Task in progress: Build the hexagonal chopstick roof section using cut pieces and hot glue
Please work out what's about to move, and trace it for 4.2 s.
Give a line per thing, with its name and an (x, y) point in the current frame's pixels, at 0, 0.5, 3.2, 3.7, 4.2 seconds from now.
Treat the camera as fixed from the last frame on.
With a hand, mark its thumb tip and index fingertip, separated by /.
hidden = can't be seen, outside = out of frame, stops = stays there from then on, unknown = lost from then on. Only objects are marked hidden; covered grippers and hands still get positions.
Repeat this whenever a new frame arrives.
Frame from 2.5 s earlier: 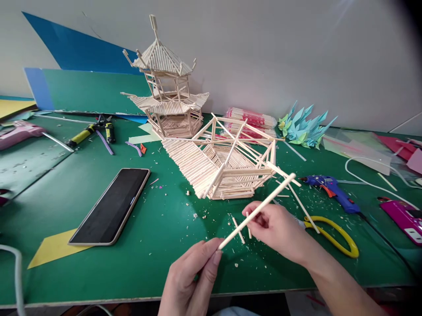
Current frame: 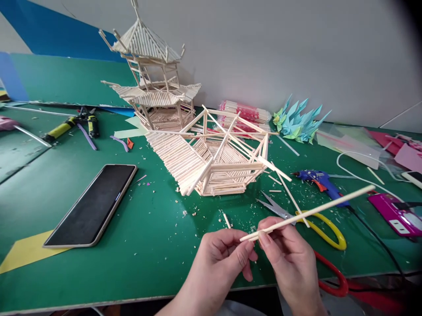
long wooden chopstick: (307, 213) (292, 217) hidden (268, 201) (263, 205)
left hand: (260, 241)/(261, 257) (255, 242)/(256, 249) unknown

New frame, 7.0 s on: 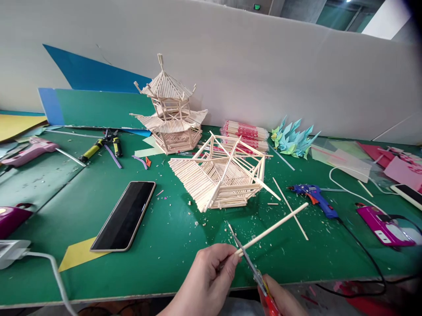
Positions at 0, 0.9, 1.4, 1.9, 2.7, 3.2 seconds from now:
long wooden chopstick: (270, 229) (265, 229) (270, 232) (266, 230) (258, 228) (245, 208)
red and yellow scissors: hidden (259, 286) hidden hidden (258, 291) (288, 271)
short chopstick piece: (237, 255) (237, 258) (237, 266) (237, 262) (233, 263) (217, 248)
left hand: (244, 253)/(244, 277) (240, 248)/(237, 272) (238, 253)/(235, 281) (239, 256)/(233, 281) (236, 248)/(234, 271) (219, 240)/(218, 262)

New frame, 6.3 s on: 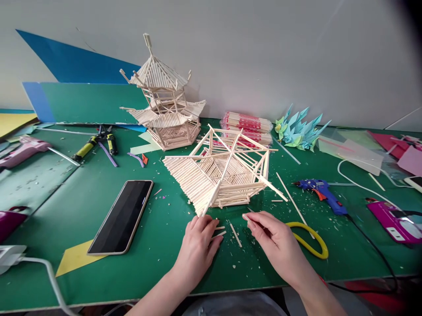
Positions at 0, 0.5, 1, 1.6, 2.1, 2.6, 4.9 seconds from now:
long wooden chopstick: (247, 219) (246, 223) (246, 264) (237, 264) (236, 265) (240, 266) (239, 262)
red and yellow scissors: (293, 239) (293, 239) (293, 239) (293, 239) (293, 239) (293, 239) (300, 244)
short chopstick piece: (218, 235) (219, 235) (239, 227) (241, 227) (242, 228) (246, 227) (250, 255)
left hand: (218, 233)/(220, 226) (212, 238)/(213, 246) (241, 233)/(240, 243) (245, 233)/(241, 242) (246, 235)/(240, 245) (246, 235)/(244, 248) (242, 259)/(239, 287)
right hand: (250, 222)/(241, 219) (246, 224)/(242, 228) (246, 227)/(240, 225) (241, 229)/(239, 241) (240, 229)/(241, 241) (244, 226)/(247, 238) (269, 259)/(276, 249)

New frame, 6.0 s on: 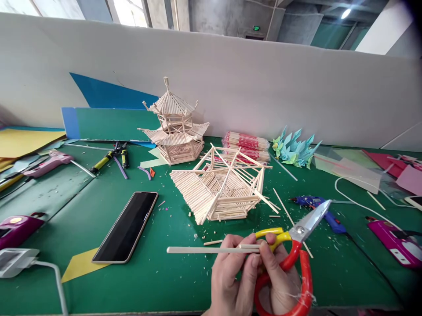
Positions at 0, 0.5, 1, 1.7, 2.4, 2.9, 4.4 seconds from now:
long wooden chopstick: (213, 250) (234, 232) (256, 248) (261, 238) (261, 233) (263, 235) (239, 217)
red and yellow scissors: (291, 247) (298, 255) (279, 270) (281, 254) (280, 255) (277, 257) hidden
short chopstick piece: (249, 247) (245, 254) (247, 263) (249, 274) hidden hidden (231, 243)
left hand: (254, 258)/(257, 236) (257, 267)/(263, 281) (265, 290)/(261, 315) (256, 261)/(265, 291) (257, 260)/(264, 288) (255, 262)/(261, 285) (235, 243)/(238, 257)
right hand: (264, 242)/(266, 245) (264, 251)/(274, 253) (251, 266)/(260, 265) (253, 247)/(264, 253) (253, 248)/(264, 252) (252, 253)/(261, 255) unknown

